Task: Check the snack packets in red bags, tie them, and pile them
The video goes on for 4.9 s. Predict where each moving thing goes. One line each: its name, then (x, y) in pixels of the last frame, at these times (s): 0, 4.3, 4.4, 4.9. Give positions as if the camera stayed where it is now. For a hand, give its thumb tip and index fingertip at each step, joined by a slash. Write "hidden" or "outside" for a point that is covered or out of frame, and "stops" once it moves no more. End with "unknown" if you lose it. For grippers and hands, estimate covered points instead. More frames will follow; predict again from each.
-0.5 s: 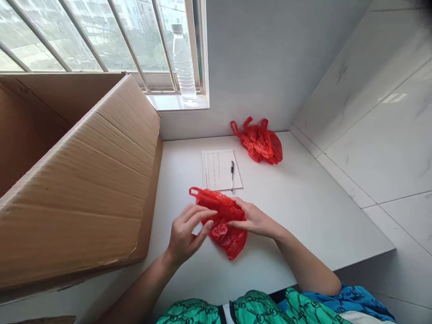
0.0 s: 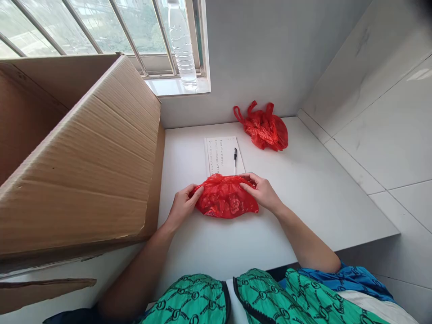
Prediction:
red plastic bag: (275, 133) (292, 139) (284, 149) (224, 188)
left hand: (203, 188)/(203, 195) (181, 248)/(195, 245) (207, 220)/(216, 207) (207, 186)/(209, 185)
right hand: (242, 184)/(238, 177) (302, 129)/(299, 132) (297, 136)/(290, 136) (239, 171)/(236, 175)

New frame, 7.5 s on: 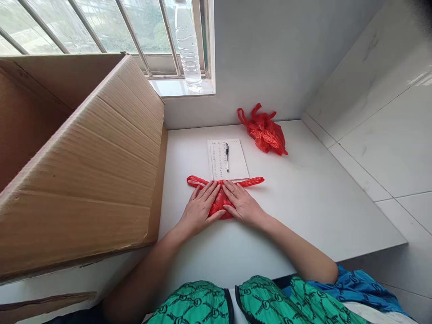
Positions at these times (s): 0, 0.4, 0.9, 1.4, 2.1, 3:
left hand: (224, 210)/(221, 186) (224, 209)/(222, 186) (208, 196)/(201, 192) (242, 240)/(251, 236) (205, 194)/(203, 187) (225, 204)/(225, 188)
right hand: (224, 205)/(221, 185) (224, 206)/(220, 187) (243, 185)/(239, 197) (239, 209)/(222, 197) (251, 182)/(248, 178) (233, 202)/(229, 184)

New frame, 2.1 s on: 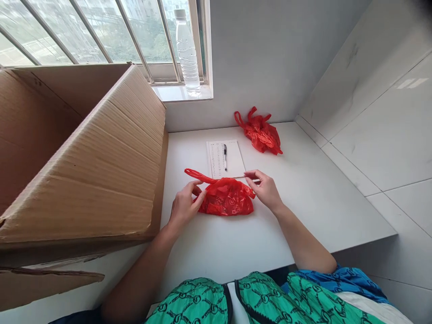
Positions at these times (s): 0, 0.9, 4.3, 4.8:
red plastic bag: (265, 136) (265, 136) (260, 133) (283, 142)
left hand: (204, 190)/(202, 184) (223, 200)/(223, 185) unknown
right hand: (247, 179)/(245, 176) (231, 198)/(227, 182) (269, 133)/(270, 135) (299, 130)/(289, 134)

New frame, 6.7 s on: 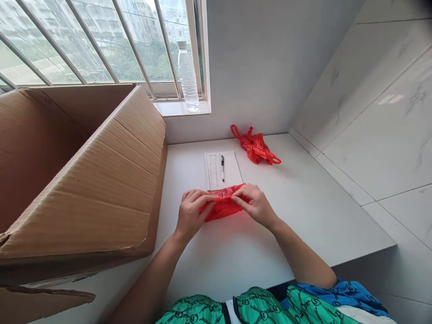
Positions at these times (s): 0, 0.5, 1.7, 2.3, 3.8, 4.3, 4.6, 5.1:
red plastic bag: (223, 203) (229, 205) (240, 203) (228, 210) (226, 205) stops
left hand: (212, 200)/(216, 200) (209, 209)/(218, 198) (227, 216)/(235, 217) (219, 220)/(214, 197) (211, 205)/(216, 197) (212, 199)/(213, 201) (215, 204)/(217, 202) (221, 214)/(221, 202)
right hand: (236, 197)/(236, 199) (245, 192)/(247, 185) (266, 194)/(265, 189) (247, 217)/(241, 199) (234, 200)/(238, 199) (224, 207)/(223, 198) (227, 203)/(233, 201) (233, 203)/(230, 189)

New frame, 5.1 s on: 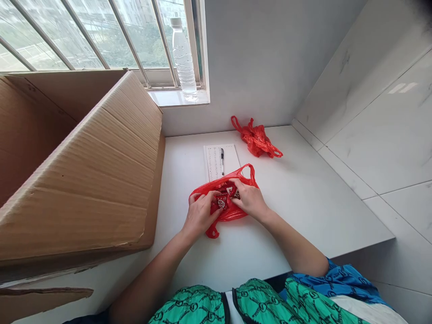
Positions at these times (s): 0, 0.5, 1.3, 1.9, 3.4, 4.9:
red snack packets: (225, 197) (218, 192) (215, 199) (223, 193) (228, 191) hidden
left hand: (220, 209)/(221, 196) (216, 197)/(216, 193) (209, 193)/(208, 199) (218, 201)/(217, 203) (206, 197)/(210, 193) (221, 177)/(219, 156)
right hand: (233, 197)/(229, 183) (229, 193)/(224, 186) (221, 201)/(222, 204) (225, 192)/(225, 193) (238, 184)/(236, 191) (225, 166)/(218, 172)

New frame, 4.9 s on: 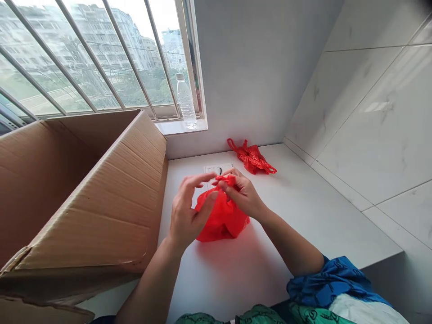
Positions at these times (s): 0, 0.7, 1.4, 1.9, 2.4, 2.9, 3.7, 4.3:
red plastic bag: (222, 214) (224, 216) (222, 219) (221, 219) (219, 216) (224, 225) (225, 227) (225, 228)
left hand: (218, 195)/(216, 176) (218, 186)/(218, 189) (214, 192)/(217, 180) (219, 191)/(216, 181) (202, 193)/(201, 189) (198, 220)/(195, 208) (216, 230)/(220, 207) (217, 231)/(222, 209)
right hand: (221, 185)/(216, 190) (231, 180)/(225, 190) (229, 188)/(220, 191) (227, 189)/(222, 196) (247, 198)/(249, 200) (263, 212)/(260, 196) (225, 234)/(222, 204) (225, 235)/(221, 208)

